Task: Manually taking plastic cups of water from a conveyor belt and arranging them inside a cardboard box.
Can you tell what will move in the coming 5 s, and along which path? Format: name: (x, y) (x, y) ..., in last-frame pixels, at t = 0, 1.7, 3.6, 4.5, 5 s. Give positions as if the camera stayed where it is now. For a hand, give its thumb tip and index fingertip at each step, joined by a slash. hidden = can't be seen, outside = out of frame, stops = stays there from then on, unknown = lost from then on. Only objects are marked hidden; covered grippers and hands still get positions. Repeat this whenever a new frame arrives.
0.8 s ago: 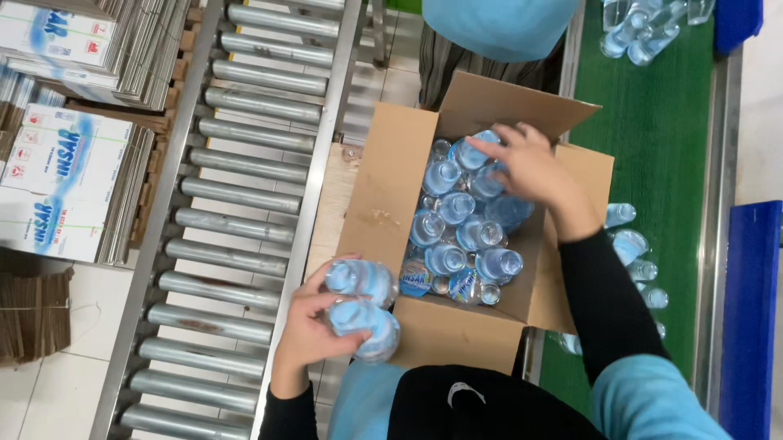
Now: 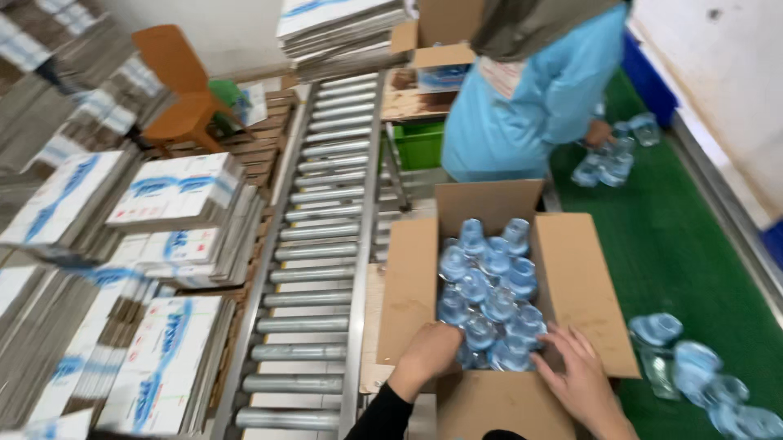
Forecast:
pair of sealed water cups: hidden (614, 438) hidden (429, 219) (429, 219)
pair of sealed water cups: hidden hidden (641, 389) (394, 272) (386, 268)
pair of sealed water cups: hidden hidden outside (482, 248) (431, 261)
left hand: (459, 367)/(468, 355) (470, 265)/(402, 239) (613, 360)/(610, 375) (410, 306)/(389, 286) (410, 315)/(381, 279)
right hand: (544, 373)/(547, 351) outside/(613, 436) outside (488, 310)/(475, 263) (535, 337)/(558, 334)

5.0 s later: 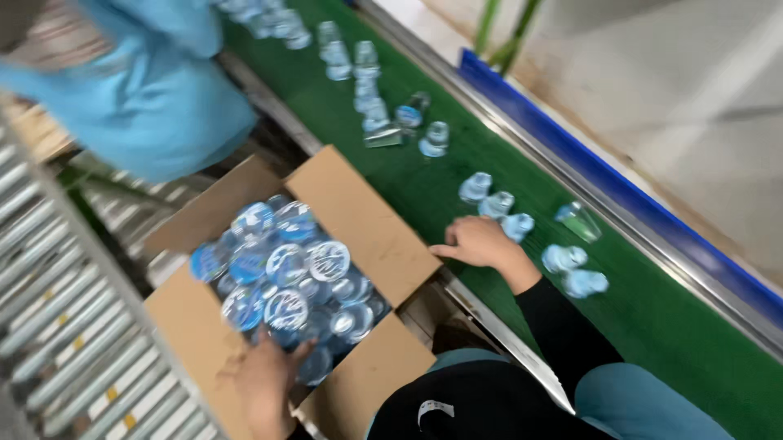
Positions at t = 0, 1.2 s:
pair of sealed water cups: (486, 196) (555, 286)
pair of sealed water cups: (574, 271) (608, 308)
left hand: (324, 335)/(269, 318) (525, 369)/(532, 305)
right hand: (440, 271)/(453, 255) (614, 313)/(593, 313)

